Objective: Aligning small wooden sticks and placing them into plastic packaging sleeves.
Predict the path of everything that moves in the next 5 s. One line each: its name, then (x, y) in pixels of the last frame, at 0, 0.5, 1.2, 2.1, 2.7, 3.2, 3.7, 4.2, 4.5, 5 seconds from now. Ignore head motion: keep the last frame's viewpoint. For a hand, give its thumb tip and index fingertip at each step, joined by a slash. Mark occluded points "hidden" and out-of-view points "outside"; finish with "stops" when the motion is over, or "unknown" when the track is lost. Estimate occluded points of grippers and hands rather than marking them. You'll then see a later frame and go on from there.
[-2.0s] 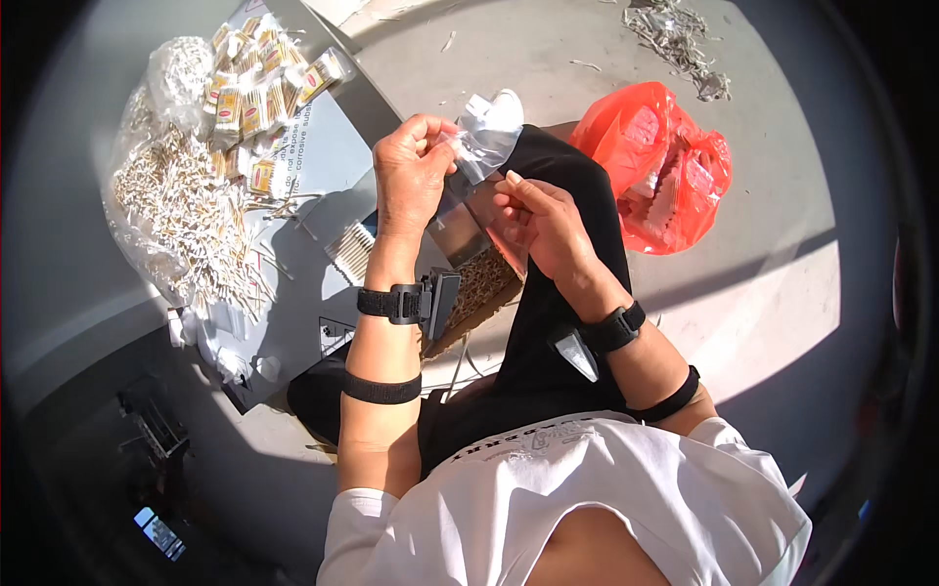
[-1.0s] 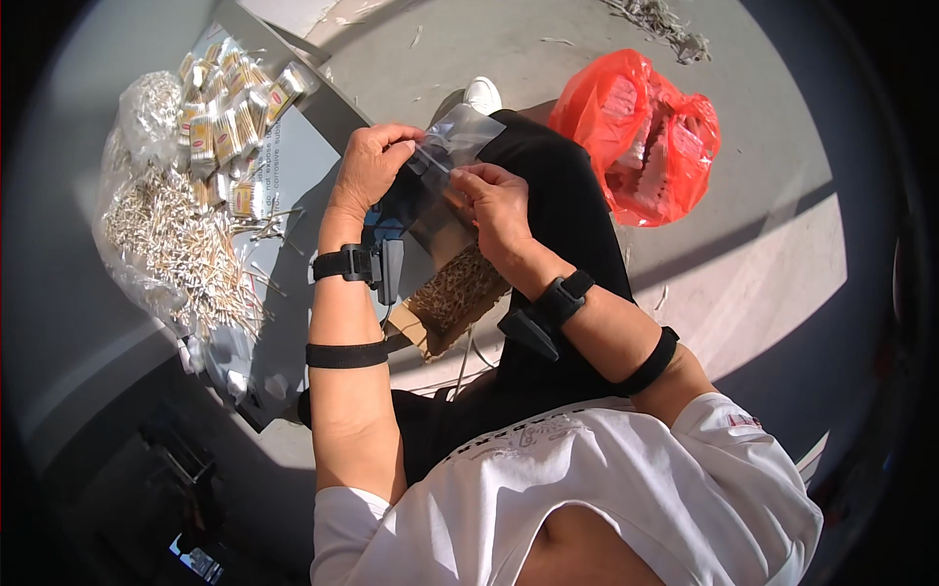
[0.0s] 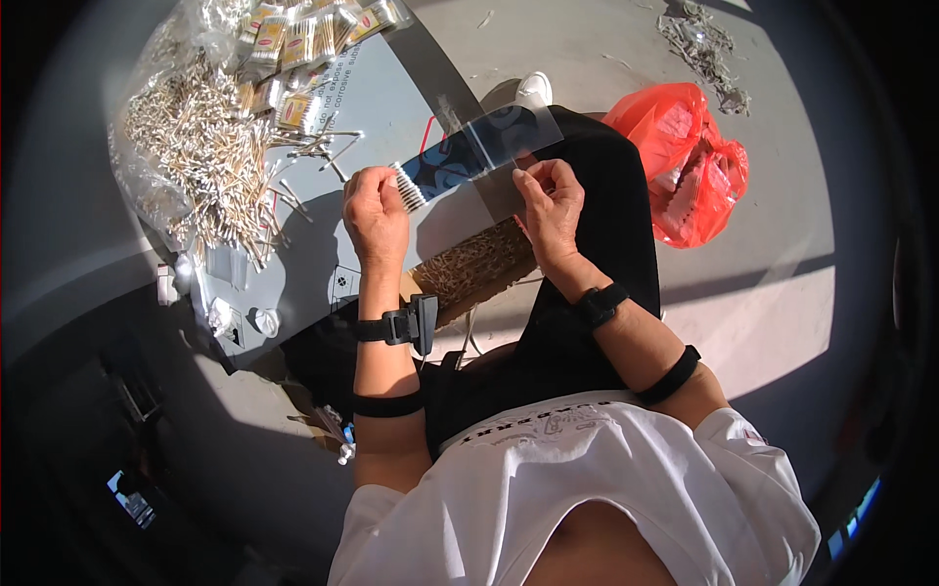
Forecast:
single cotton swab: hidden hidden hidden hidden hidden hidden (388, 171) (362, 159) stops
left hand: (391, 181)/(389, 175) (439, 220)/(383, 180) (441, 213)/(387, 178) stops
right hand: (516, 171)/(529, 179) (436, 197)/(438, 193) (435, 198)/(429, 189) (426, 185)/(423, 179) (424, 180)/(422, 175) (424, 178)/(423, 171) (411, 153)/(409, 154) (396, 148)/(384, 132) (437, 208)/(401, 173) (441, 199)/(415, 175)

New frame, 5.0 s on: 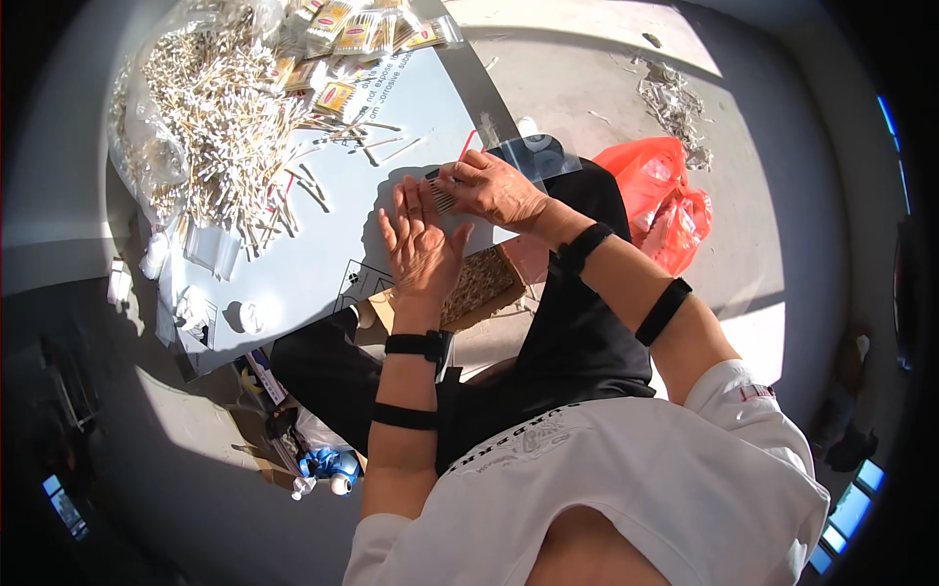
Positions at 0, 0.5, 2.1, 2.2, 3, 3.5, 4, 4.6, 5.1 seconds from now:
clear plastic sleeve: (531, 158) (531, 158) (516, 162) stops
row of cotton swabs: (439, 192) (456, 185) (492, 171) (493, 170) (500, 164) (499, 164) (501, 166) (495, 163) (500, 169)
left hand: (467, 224)/(422, 181) (479, 214)/(432, 172) (517, 204)/(472, 159) (519, 205)/(473, 159) (529, 190)/(486, 145) (527, 188)/(486, 142) (529, 182)/(485, 139) (508, 177)/(476, 139) (515, 191)/(487, 145)
right hand: (460, 210)/(441, 183) (468, 176)/(478, 170) (511, 165)/(522, 168) (513, 165)/(523, 168) (510, 164)/(517, 163) stops

